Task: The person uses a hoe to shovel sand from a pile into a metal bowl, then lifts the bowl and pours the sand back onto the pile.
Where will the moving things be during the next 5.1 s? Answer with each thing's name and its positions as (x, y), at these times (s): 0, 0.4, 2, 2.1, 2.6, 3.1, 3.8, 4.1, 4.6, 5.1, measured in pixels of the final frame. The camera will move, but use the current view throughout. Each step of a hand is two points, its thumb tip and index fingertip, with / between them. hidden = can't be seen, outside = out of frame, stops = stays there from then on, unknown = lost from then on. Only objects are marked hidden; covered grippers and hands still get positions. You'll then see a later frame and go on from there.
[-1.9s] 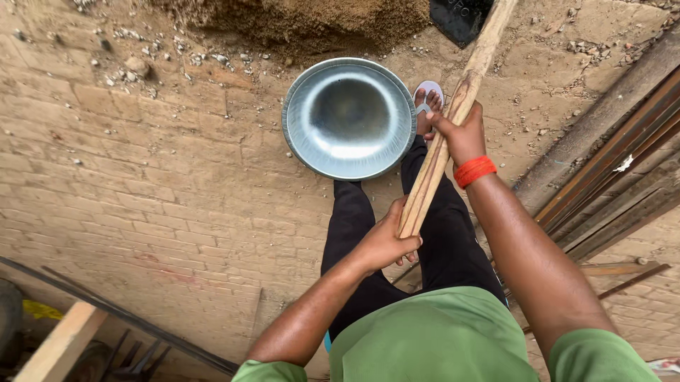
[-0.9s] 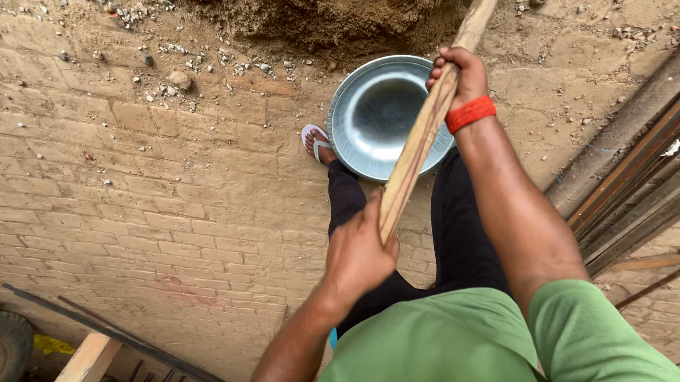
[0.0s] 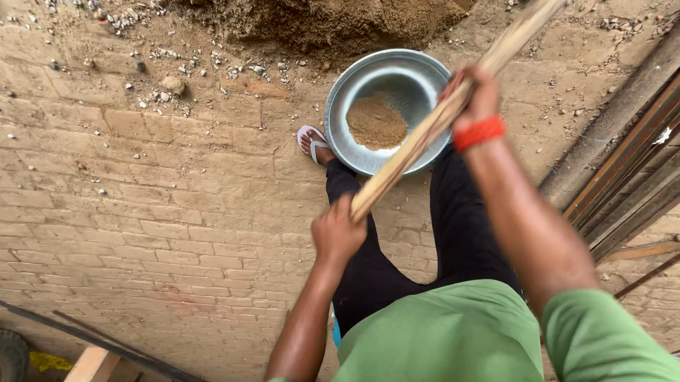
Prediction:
wooden-handled hoe: (476, 79) (399, 51) (382, 63) (363, 69) (389, 108) (450, 115) (358, 84) (388, 94) (441, 130) (419, 31)
left hand: (361, 215)/(351, 199) (343, 162)/(334, 154) (332, 168)/(324, 163) (324, 200)/(305, 183) (303, 291)/(290, 273) (314, 295)/(305, 278) (311, 203)/(296, 183) (309, 275)/(296, 258) (318, 314)/(308, 306) (360, 119)/(351, 114)

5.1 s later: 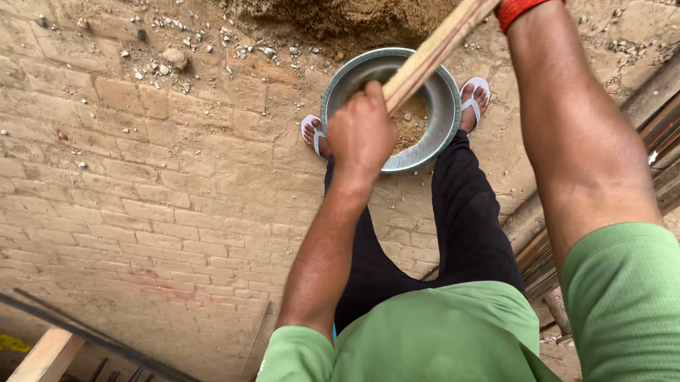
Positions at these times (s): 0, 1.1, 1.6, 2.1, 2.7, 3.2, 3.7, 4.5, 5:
wooden-handled hoe: (452, 34) (429, 171) (480, 84) (419, 86) (443, 135) (504, 102) (435, 45) (448, 165) (460, 75)
left hand: (381, 117)/(372, 111) (303, 351)/(294, 335) (390, 186)/(382, 170) (342, 188)/(338, 180) (312, 342)/(303, 325) (361, 233)/(353, 211) (369, 126)/(363, 106) (319, 345)/(310, 326) (351, 201)/(341, 180)

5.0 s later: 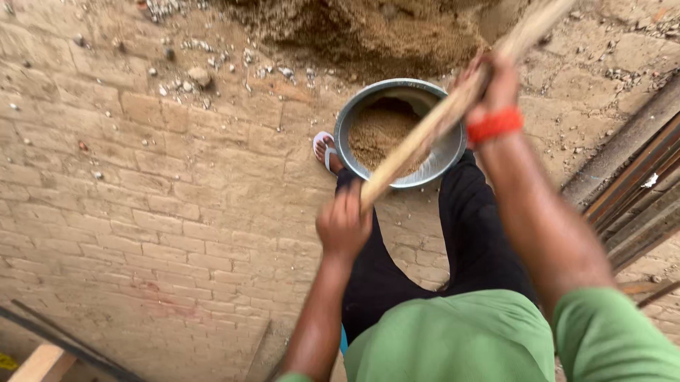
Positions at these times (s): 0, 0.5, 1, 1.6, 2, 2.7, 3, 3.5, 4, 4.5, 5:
wooden-handled hoe: (473, 85) (396, 69) (458, 127) (484, 118) (428, 83) (431, 75) (411, 97) (475, 147) (496, 134) (551, 113) outside
left hand: (365, 203)/(356, 182) (337, 163)/(324, 149) (327, 316)/(317, 303) (373, 254)/(364, 234) (375, 172)/(363, 150) (362, 153)/(353, 141) (354, 185)/(341, 175) (333, 328)/(323, 312) (386, 263)/(382, 249) (547, 212)/(548, 171) (337, 170)/(333, 169)
right hand: (487, 55)/(483, 58) outside/(417, 8) (415, 173)/(411, 177) (464, 120)/(463, 125) (460, 13)/(451, 26) (469, 6)/(458, 19) (412, 43)/(415, 50) (414, 207)/(411, 209) (479, 136)/(475, 139) (581, 55)/(554, 69) (464, 167)/(462, 162)

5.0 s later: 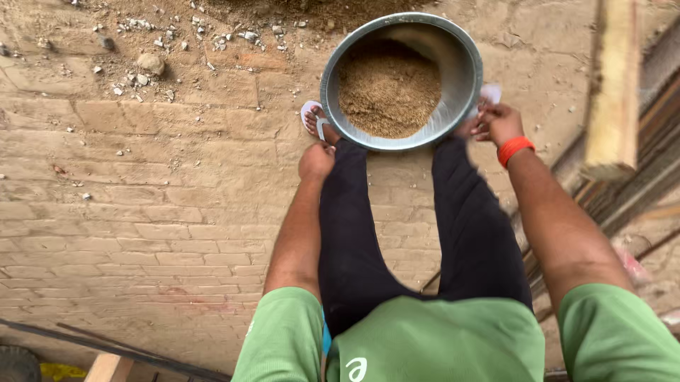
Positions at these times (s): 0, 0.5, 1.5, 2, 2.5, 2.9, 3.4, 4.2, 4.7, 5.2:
round metal bowl: (401, 82) (401, 90) outside outside outside outside outside outside outside outside
left hand: (333, 148)/(328, 149) (328, 93)/(310, 96) outside unknown
right hand: (482, 115)/(478, 110) (466, 105)/(473, 108) outside outside outside outside outside outside outside outside

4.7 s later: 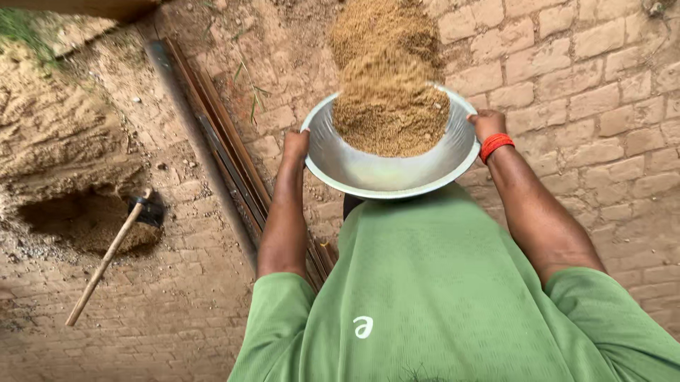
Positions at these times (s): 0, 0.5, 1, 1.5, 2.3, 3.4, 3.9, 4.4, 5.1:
round metal bowl: (390, 141) (390, 155) (391, 152) (387, 154) (390, 149) (322, 176) (248, 181) (213, 197) (123, 241)
left hand: (310, 134)/(308, 140) (304, 135)/(302, 139) (303, 130)/(301, 134) (304, 148)/(302, 151) (301, 151)/(302, 153) (249, 219)/(248, 214) (270, 291)/(269, 280) (325, 326)/(333, 325) (266, 323)/(274, 320)
right hand: (468, 122)/(466, 123) (470, 136)/(471, 133) (474, 132)/(473, 128) (464, 142)/(464, 141) (473, 131)/(469, 125) (399, 147)/(402, 139) (306, 161)/(308, 150) (264, 191)/(266, 186) (152, 219)/(151, 212)

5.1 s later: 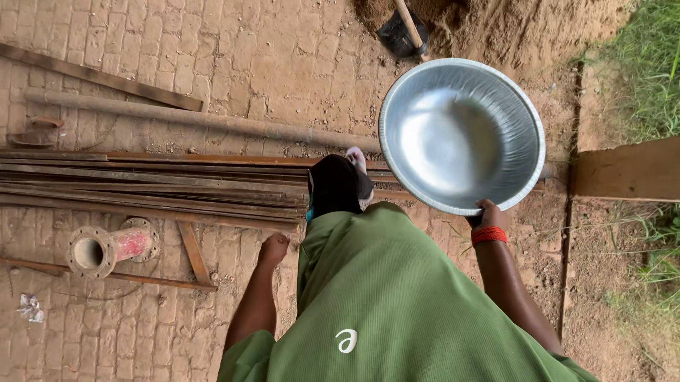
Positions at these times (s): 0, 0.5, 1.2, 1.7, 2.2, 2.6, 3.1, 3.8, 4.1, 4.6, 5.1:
wooden-handled hoe: (407, 23) (407, 23) (407, 23) (407, 23) (407, 23) (407, 23) (407, 23) outside (384, 5) (347, 36) (320, 40)
round metal bowl: (462, 137) (423, 27) outside outside outside outside outside outside outside outside (302, 11)
left hand: (292, 236)/(288, 238) (295, 142)/(292, 143) outside outside outside outside outside outside outside outside outside
right hand: (478, 202)/(484, 202) (445, 85)/(449, 87) outside outside outside outside outside outside outside outside/(381, 4) outside

